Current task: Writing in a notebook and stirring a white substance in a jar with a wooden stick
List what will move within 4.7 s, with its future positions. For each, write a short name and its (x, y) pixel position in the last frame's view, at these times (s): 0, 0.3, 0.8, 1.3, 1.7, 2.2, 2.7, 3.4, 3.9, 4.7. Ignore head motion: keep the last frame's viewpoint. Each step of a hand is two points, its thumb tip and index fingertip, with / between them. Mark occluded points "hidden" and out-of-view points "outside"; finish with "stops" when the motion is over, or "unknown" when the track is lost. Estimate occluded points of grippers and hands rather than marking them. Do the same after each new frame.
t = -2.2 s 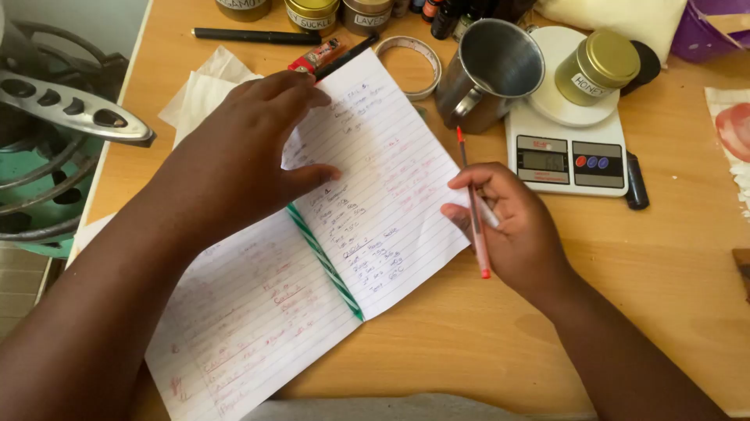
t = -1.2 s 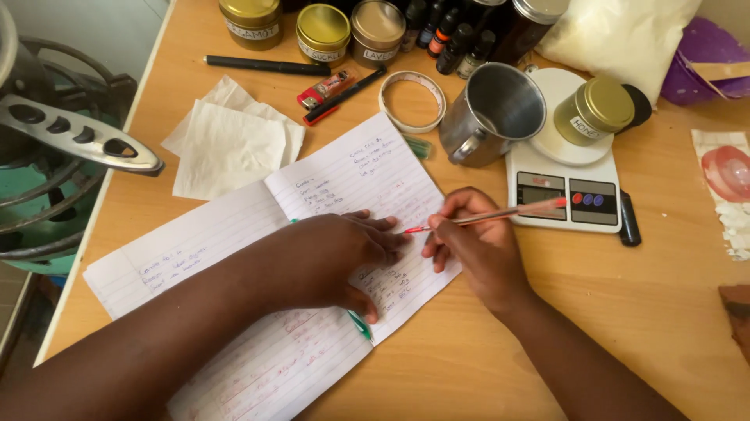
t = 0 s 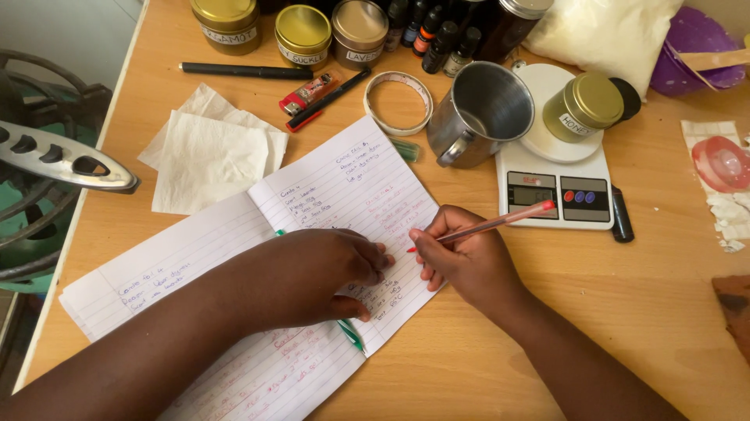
red ballpoint pen: (483, 227) (483, 229) (484, 225) (486, 225) (488, 223) (494, 224) (493, 222) (498, 218) (500, 216) (504, 212)
right hand: (413, 233)/(428, 251) (413, 231)/(427, 251) (416, 228)/(431, 247) (416, 228)/(431, 245) (418, 226)/(433, 246) (423, 224)/(438, 243) (421, 224)/(435, 241) (427, 220)/(440, 236) (430, 218)/(443, 235) (434, 212)/(446, 233)

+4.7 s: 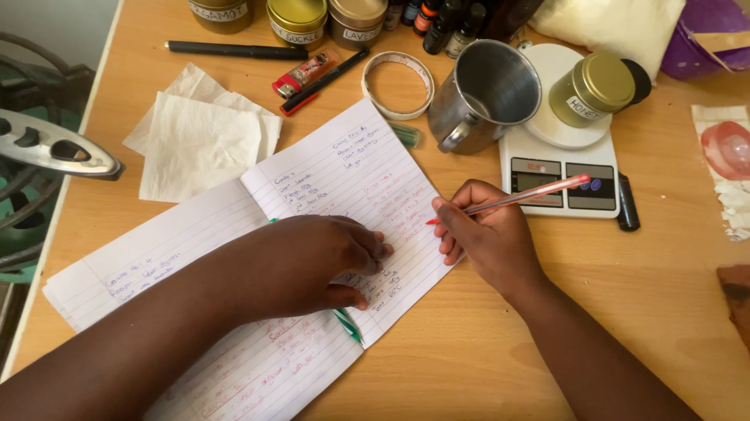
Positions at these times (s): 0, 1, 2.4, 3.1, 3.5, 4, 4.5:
right hand: (435, 200)/(448, 222) (428, 208)/(440, 228) (423, 213)/(442, 230) (430, 204)/(449, 227) (430, 201)/(444, 226) stops

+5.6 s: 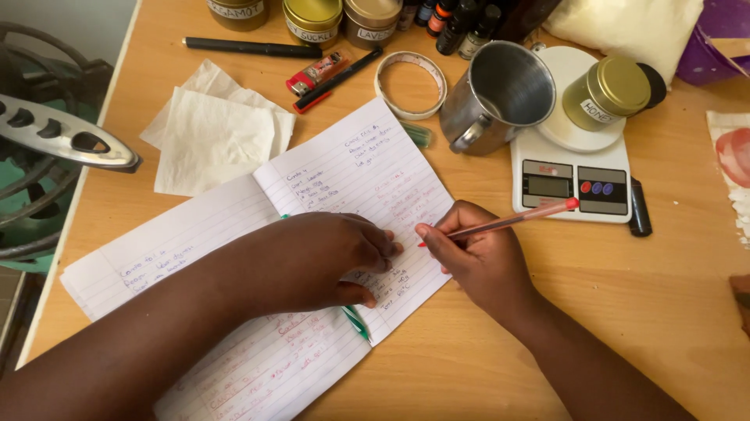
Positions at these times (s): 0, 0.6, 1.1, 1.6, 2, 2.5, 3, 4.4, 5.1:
red ballpoint pen: (499, 223) (499, 223) (500, 219) (502, 217) (506, 213) (514, 213) (513, 210) (519, 200) (560, 207)
right hand: (421, 229)/(442, 249) (422, 229)/(446, 251) (425, 225)/(447, 248) (427, 223)/(449, 246) (429, 222)/(451, 241) (435, 219)/(457, 240) (436, 216)/(456, 235) (445, 208)/(466, 232) (475, 192)/(479, 204)

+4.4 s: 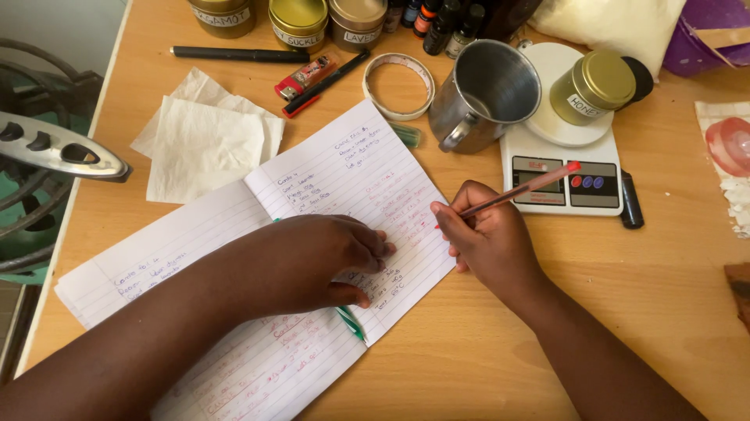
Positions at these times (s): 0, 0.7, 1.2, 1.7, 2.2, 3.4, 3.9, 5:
red exercise book: (274, 260) (274, 260) (274, 260) (274, 260) (274, 260) (274, 260) (298, 268) (306, 296)
red ballpoint pen: (507, 195) (548, 201) (488, 207) (482, 209) (485, 208) (496, 199) (422, 199) (345, 268)
left hand: (366, 306)/(374, 276) (367, 305)/(378, 277) (366, 306)/(375, 277) (364, 306)/(374, 276) (365, 305)/(376, 275) (365, 305)/(374, 277) (295, 239)/(257, 214) (258, 159)/(269, 148)
right hand: (435, 206)/(457, 230) (465, 190)/(469, 201) (421, 233)/(436, 244) (419, 234)/(436, 249) (422, 231)/(438, 246) (431, 221)/(444, 234) (404, 250)/(449, 265) (373, 323)/(352, 284)

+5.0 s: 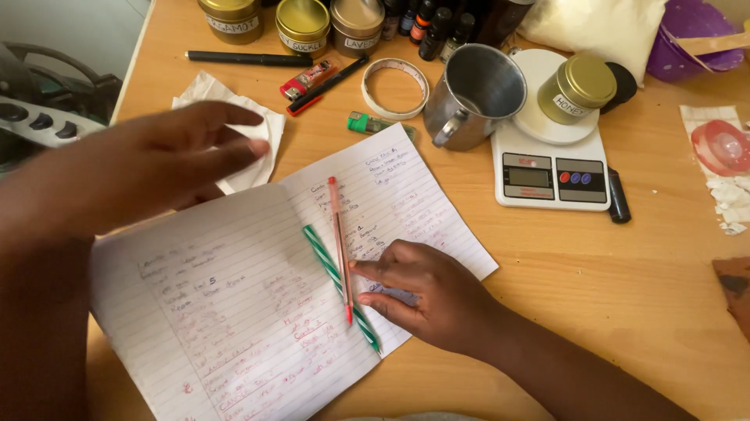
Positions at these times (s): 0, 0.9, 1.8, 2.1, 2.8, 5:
red exercise book: (305, 281) (345, 255) (332, 264) (344, 249) (421, 212) (666, 155)
red ballpoint pen: (341, 250) hidden hidden hidden hidden (639, 219)
left hand: (261, 143)/(272, 137) (329, 181)/(338, 165) (347, 293)/(369, 228) (268, 136)/(251, 154) (388, 201)/(333, 96) (343, 170)/(352, 161)
right hand: (366, 302)/(347, 265) (429, 293)/(441, 293) (456, 215)/(440, 200) (504, 203)/(490, 173) (504, 225)/(491, 186) unknown

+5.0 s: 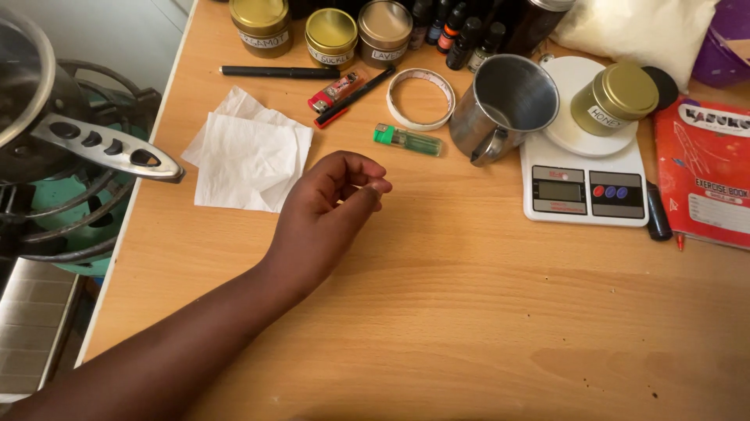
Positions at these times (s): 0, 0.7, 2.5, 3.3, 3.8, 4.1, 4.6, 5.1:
black jar with white substance: (656, 99) (656, 99) hidden (438, 284) (440, 292) (437, 297) (447, 312) (440, 273)
black round lid: (664, 87) (664, 87) hidden (457, 276) (464, 283) (466, 289) (549, 219) (493, 241)
left hand: (373, 187)/(382, 177) (361, 183)/(359, 163) (430, 263)/(425, 206) (452, 331)/(440, 291) (445, 344)/(426, 314) (453, 356)/(429, 325) (443, 368)/(476, 296) (447, 314)/(453, 228)

